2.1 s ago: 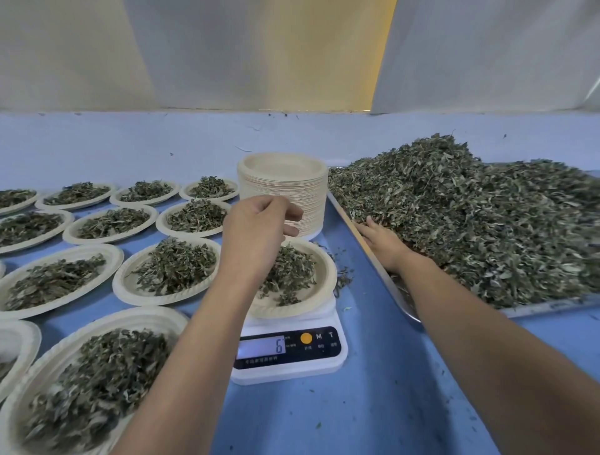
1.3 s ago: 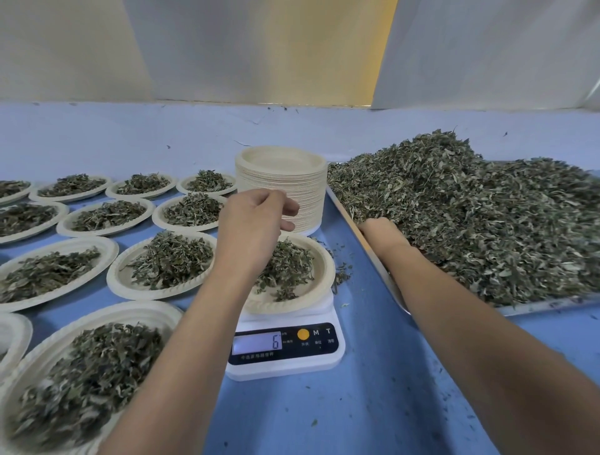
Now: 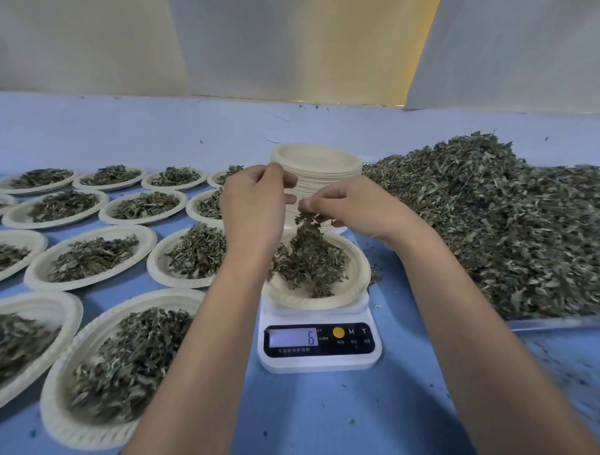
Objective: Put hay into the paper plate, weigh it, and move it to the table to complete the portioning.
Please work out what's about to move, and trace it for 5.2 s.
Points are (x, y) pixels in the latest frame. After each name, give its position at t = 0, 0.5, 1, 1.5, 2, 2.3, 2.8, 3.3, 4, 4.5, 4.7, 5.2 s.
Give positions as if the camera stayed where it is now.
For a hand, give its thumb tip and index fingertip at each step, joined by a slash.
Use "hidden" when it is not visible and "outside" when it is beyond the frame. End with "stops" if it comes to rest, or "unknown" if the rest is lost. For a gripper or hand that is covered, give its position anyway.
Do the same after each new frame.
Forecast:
beige paper plate: (315, 268) (315, 268) (315, 268) (315, 268) (315, 268) (315, 268) (315, 268) (315, 268) (284, 239) (214, 178) (195, 165) (190, 168)
pinch of dried hay: (308, 225) (328, 204) hidden hidden hidden hidden hidden hidden hidden hidden hidden hidden
left hand: (274, 167)/(300, 180) (273, 170)/(297, 181) (277, 171)/(302, 183) (292, 177)/(318, 189) (414, 220)/(433, 214) (422, 235)/(438, 230) (383, 221)/(410, 218) (243, 226)/(250, 207) (231, 233)/(231, 215) (165, 187)/(177, 188) (170, 187)/(174, 192) (182, 184)/(185, 181)
right hand: (297, 203)/(298, 212) (318, 181)/(309, 195) (326, 200)/(308, 190) (336, 197)/(320, 189) (428, 222)/(409, 214) (444, 227)/(417, 221) (393, 205)/(385, 194) (356, 217)/(345, 209) (331, 219)/(323, 225) (266, 192)/(262, 191) (246, 184)/(243, 183) (233, 151)/(237, 161)

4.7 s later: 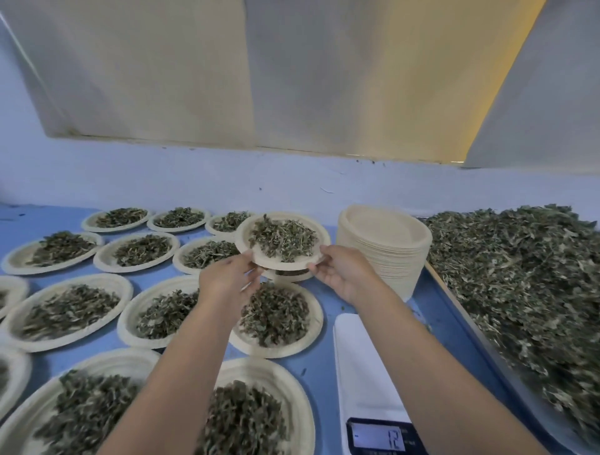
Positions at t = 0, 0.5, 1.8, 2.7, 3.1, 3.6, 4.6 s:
beige paper plate: (282, 240) (260, 225) (257, 230) stops
beige paper plate: (384, 228) (384, 228) (384, 228) (380, 213) (387, 271) (384, 347) (396, 356)
left hand: (251, 253)/(254, 257) (248, 237)/(251, 233) (340, 239)/(349, 237) (342, 216)/(349, 228) (338, 273)/(335, 258) (308, 311)/(330, 341) (405, 288)/(423, 287)
right hand: (317, 250)/(316, 251) (301, 212)/(302, 219) (384, 230)/(382, 237) (392, 236)/(375, 223) (431, 259)/(430, 232) (440, 323)/(436, 334) (480, 303)/(497, 269)

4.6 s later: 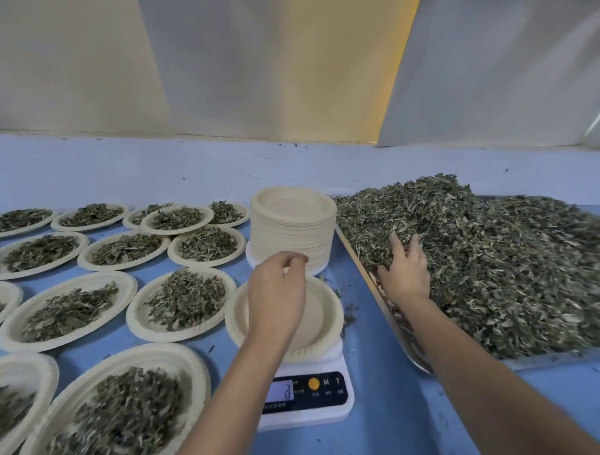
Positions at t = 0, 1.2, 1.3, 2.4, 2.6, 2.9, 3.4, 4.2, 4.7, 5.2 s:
handful of dried hay: hidden (396, 256) (396, 256) (295, 249) (296, 272) (294, 273) (293, 278) (294, 308) stops
left hand: (294, 255)/(312, 252) (328, 268)/(351, 268) (328, 269)/(350, 269) (222, 249)/(241, 240) (223, 247)/(241, 238) (228, 249)/(247, 240) (231, 251)/(249, 242) (233, 255)/(251, 245) (250, 259)/(269, 254) (269, 265)/(290, 263)
right hand: (382, 265)/(396, 234) (370, 266)/(381, 256) (376, 268)/(384, 261) (299, 231)/(289, 243) (291, 252)/(285, 259) (280, 269)/(272, 249) (285, 250)/(270, 252) (286, 274)/(267, 255) (287, 264)/(269, 260) (376, 262)/(361, 244)

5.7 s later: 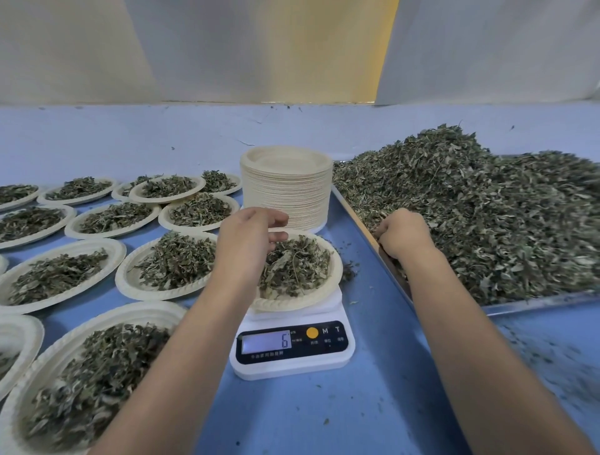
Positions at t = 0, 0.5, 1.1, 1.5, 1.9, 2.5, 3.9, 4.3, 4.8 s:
pinch of dried hay: hidden (380, 204) (295, 205) (279, 229) (293, 202) (295, 199) (287, 203) (285, 206) (282, 208)
left hand: (264, 219)/(288, 216) (262, 220)/(285, 216) (233, 210)/(255, 203) (226, 208)/(246, 200) (230, 208)/(248, 200) (235, 210)/(250, 203) stops
right hand: (392, 231)/(381, 233) (401, 201)/(385, 197) (305, 200)/(295, 186) (286, 218)/(279, 200) (291, 187)/(291, 168) (293, 185)/(294, 166) (281, 193)/(281, 176) (279, 196)/(277, 180) (279, 195)/(276, 182)

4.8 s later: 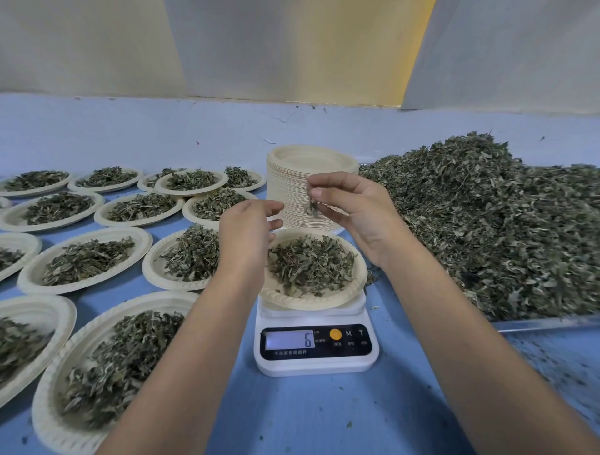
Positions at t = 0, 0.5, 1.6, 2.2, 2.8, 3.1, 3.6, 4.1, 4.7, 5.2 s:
pinch of dried hay: hidden hidden hidden (418, 215) (317, 215) (313, 217) (300, 208) (291, 203) (293, 202) (296, 206)
left hand: (264, 209)/(283, 202) (268, 212)/(287, 204) (333, 221)/(357, 216) (324, 217)/(347, 213) (309, 183)/(328, 186) (307, 202)/(315, 190) (283, 190)/(290, 180) (286, 189)/(292, 181) (290, 191)/(297, 182) (293, 193)/(302, 185)
right hand: (309, 194)/(309, 181) (312, 196)/(311, 185) (431, 250)/(422, 247) (424, 199)/(417, 198) (318, 203)/(316, 192) (314, 200)/(311, 190) (311, 206)/(311, 201) (311, 200)/(308, 196) (300, 205)/(300, 191) (305, 202)/(308, 198)

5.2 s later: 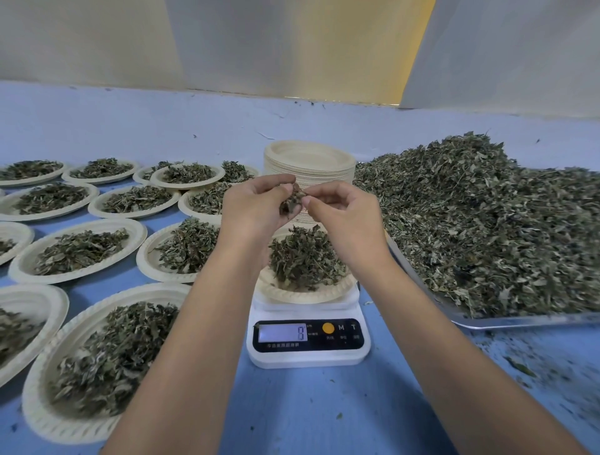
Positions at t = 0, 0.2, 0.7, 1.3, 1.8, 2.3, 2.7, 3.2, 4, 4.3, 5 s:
beige paper plate: (305, 263) (305, 263) (305, 263) (305, 263) (305, 263) (305, 263) (305, 263) (304, 261) (232, 225) (161, 200) (155, 207)
handful of dried hay: (306, 259) (306, 259) (306, 259) (306, 259) (306, 259) (306, 259) (306, 259) (306, 256) (239, 219) (165, 197) (160, 204)
pinch of dried hay: (292, 200) (279, 197) (283, 198) (365, 199) hidden hidden hidden hidden hidden hidden hidden
left hand: (289, 188)/(298, 179) (275, 183)/(283, 175) (281, 183)/(290, 175) (358, 192)/(367, 179) (429, 208)/(426, 195) (415, 213)/(434, 200) (282, 182)/(277, 148) (251, 225)/(239, 203) (180, 230)/(176, 208) (105, 207)/(102, 198) (108, 217)/(95, 209)
right hand: (301, 197)/(304, 192) (313, 193)/(316, 190) (308, 194)/(308, 194) (377, 187)/(367, 175) (448, 217)/(441, 206) (422, 214)/(411, 198) (361, 196)/(356, 183) (345, 223)/(338, 213) (299, 201)/(290, 201) (257, 190)/(253, 197) (253, 198)/(237, 194)

